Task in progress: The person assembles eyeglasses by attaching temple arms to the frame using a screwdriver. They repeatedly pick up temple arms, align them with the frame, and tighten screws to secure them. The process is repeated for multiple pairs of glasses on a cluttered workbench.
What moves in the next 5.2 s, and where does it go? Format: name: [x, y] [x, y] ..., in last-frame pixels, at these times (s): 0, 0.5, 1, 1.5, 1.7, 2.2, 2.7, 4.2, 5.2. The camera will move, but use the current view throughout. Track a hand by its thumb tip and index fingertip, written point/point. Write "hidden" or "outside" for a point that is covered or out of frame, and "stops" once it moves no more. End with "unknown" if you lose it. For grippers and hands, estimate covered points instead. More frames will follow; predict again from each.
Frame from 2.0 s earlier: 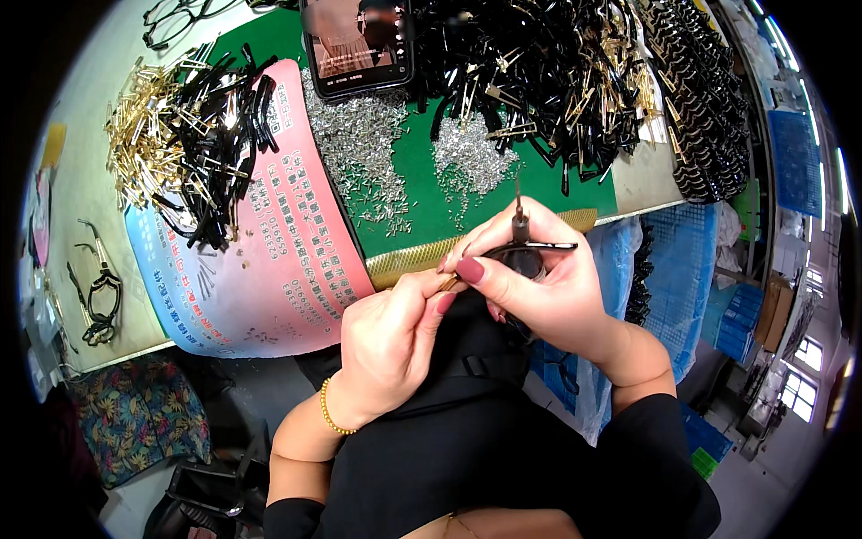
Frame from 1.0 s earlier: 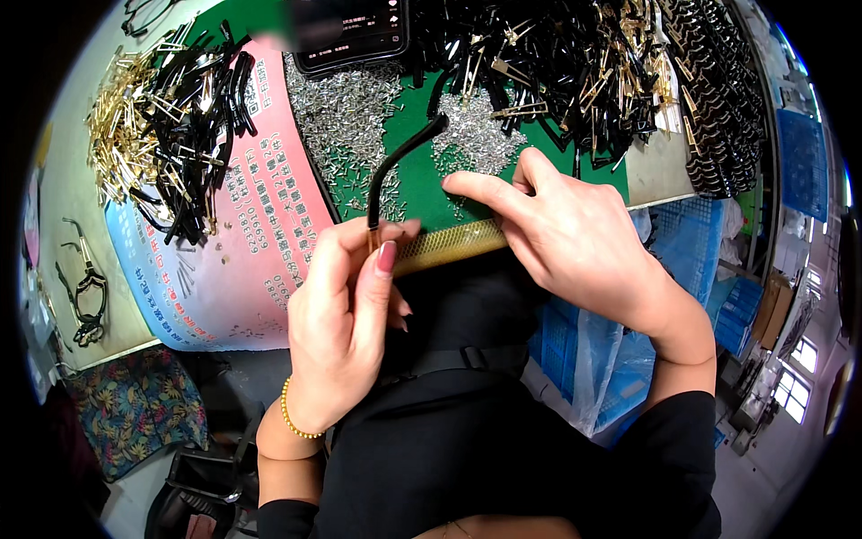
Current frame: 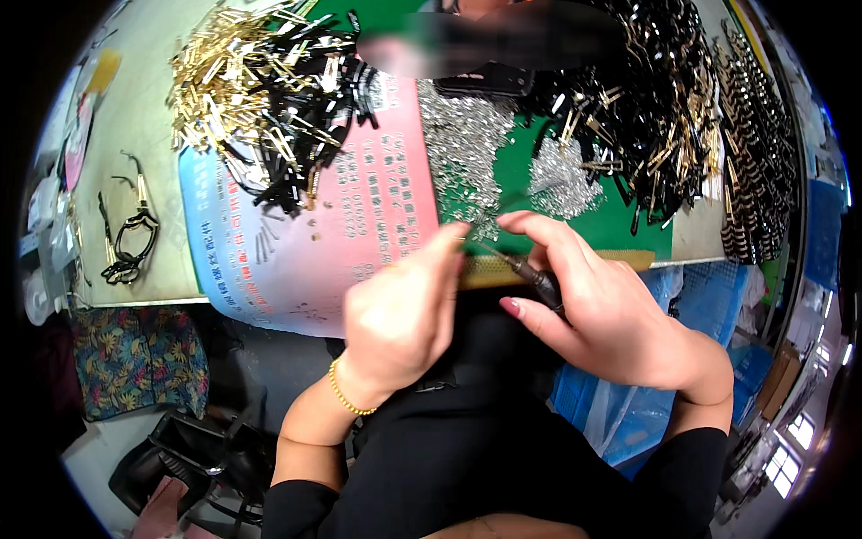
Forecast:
black electric screwdriver: [550, 292] [357, 95] [359, 113] [339, 147] [415, 161] [624, 265] [606, 277] hidden [590, 315]
black and gold temple arm: [368, 179] [226, 181] [122, 198] [215, 208] [200, 206] [438, 334] [452, 357] [462, 251] [447, 285]
black curved temple arm: hidden hidden hidden hidden [360, 154] [597, 208] [604, 235] [528, 190] [517, 184]
gold metal temple hinge piece: hidden hidden [155, 135] [242, 179] [305, 199] [512, 274] [520, 285] [509, 250] [490, 244]
left hand: [451, 264]/[457, 224] [251, 175]/[259, 142] [163, 149]/[173, 134] [249, 193]/[265, 188] [240, 180]/[254, 167] [495, 294]/[510, 281] [504, 299]/[517, 285] [511, 260]/[512, 258] [490, 262]/[495, 229]
right hand: [520, 300]/[513, 227] [404, 124]/[388, 87] [372, 148]/[391, 123] [381, 174]/[377, 133] [401, 189]/[388, 162] [571, 253]/[569, 239] [559, 258]/[558, 247] [586, 271]/[560, 235] [562, 287]/[526, 242]

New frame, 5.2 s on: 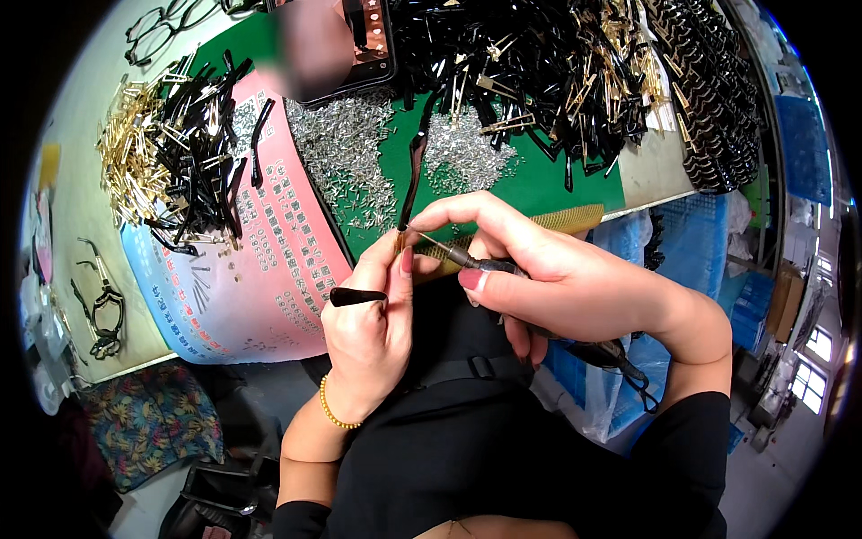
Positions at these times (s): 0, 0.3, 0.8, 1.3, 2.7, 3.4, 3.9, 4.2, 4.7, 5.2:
black electric screwdriver: [519, 296] [541, 325] [658, 93] [509, 352] [433, 247] [427, 245] [417, 238] [419, 228] [427, 203] [489, 230]
black and gold temple arm: [366, 295] [334, 313] [277, 346] [222, 379] [245, 238] [266, 239] [282, 239] [287, 244] [217, 164] [150, 306]
black curved temple arm: [415, 172] [430, 194] [190, 296] [137, 340] [216, 203] [239, 189] [256, 180] [267, 179] [188, 106] [146, 170]
gold metal temple hinge piece: [401, 243] [404, 255] [303, 279] [202, 306] [294, 217] [307, 216] [316, 216] [318, 216] [253, 138] [226, 160]
black eyeglass frame: hidden hidden hidden [433, 306] [347, 321] [356, 324] [359, 324] [358, 325] [311, 258] [308, 232]
left hand: [405, 261]/[402, 226] [402, 259]/[403, 224] [223, 250]/[227, 218] [223, 298]/[204, 258] [296, 232]/[302, 215] [301, 253]/[318, 231] [315, 234]/[318, 228] [316, 234]/[316, 227] [256, 166]/[257, 135] [172, 309]/[170, 261]
right hand: [472, 275]/[433, 232] [477, 284]/[448, 241] [636, 23]/[639, 30] [427, 287]/[439, 288] [446, 272]/[367, 252] [432, 271]/[365, 251] [425, 257]/[343, 236] [409, 248]/[357, 220] [448, 223]/[414, 195] [488, 252]/[427, 219]

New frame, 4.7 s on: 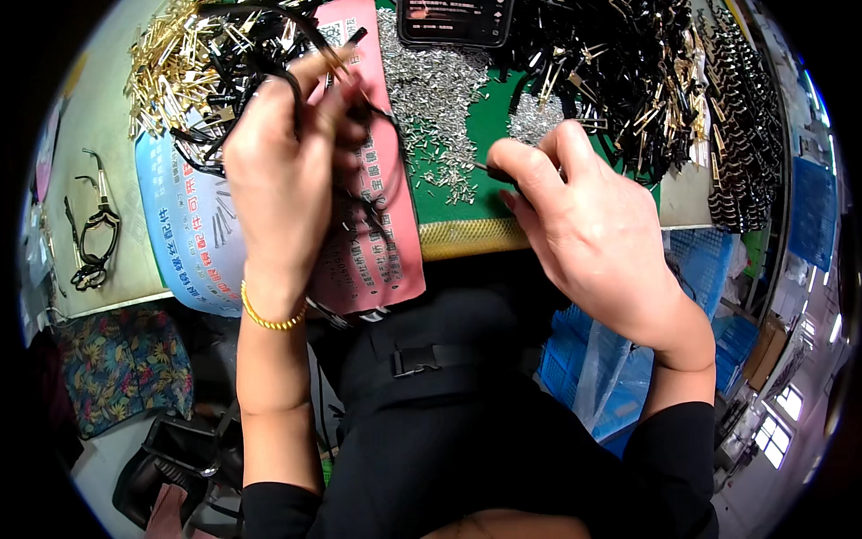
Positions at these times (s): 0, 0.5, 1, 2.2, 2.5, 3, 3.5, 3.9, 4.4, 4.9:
black electric screwdriver: [504, 175] [550, 216] [547, 214] [598, 248] [597, 245] [600, 235] [645, 243] [587, 84] [589, 107] hidden
black and gold temple arm: [287, 78] [160, 226] [418, 397] [352, 307] [338, 285] [328, 358] [313, 331] [155, 369] [86, 291] [62, 249]
black curved temple arm: [269, 9] [202, 61] [202, 61] [202, 61] [202, 61] [202, 61] [218, 54] [173, 209] [106, 186] [81, 177]
gold metal temple hinge piece: [334, 62] [297, 77] [297, 77] [297, 77] [297, 77] [297, 77] [317, 44] [222, 257] [131, 214] [97, 195]
black eyeglass frame: [366, 205] [370, 176] [370, 176] [361, 145] [358, 146] [357, 147] [353, 146] [191, 205] [81, 281] [96, 255]
left hand: [334, 90]/[340, 60] [190, 231]/[198, 175] [414, 310]/[403, 312] [351, 269]/[358, 260] [347, 262]/[348, 259] [348, 270]/[346, 271] [353, 256]/[348, 244] [290, 279]/[263, 259] [115, 186]/[91, 187] [187, 89]/[174, 118]
right hand: [518, 200]/[497, 163] [541, 238]/[495, 192] [530, 236]/[473, 182] [474, 269]/[397, 234] [470, 269]/[396, 236] [457, 262]/[398, 234] [515, 223]/[511, 194] [588, 66]/[609, 63] [589, 64]/[584, 46] [675, 136]/[680, 131]

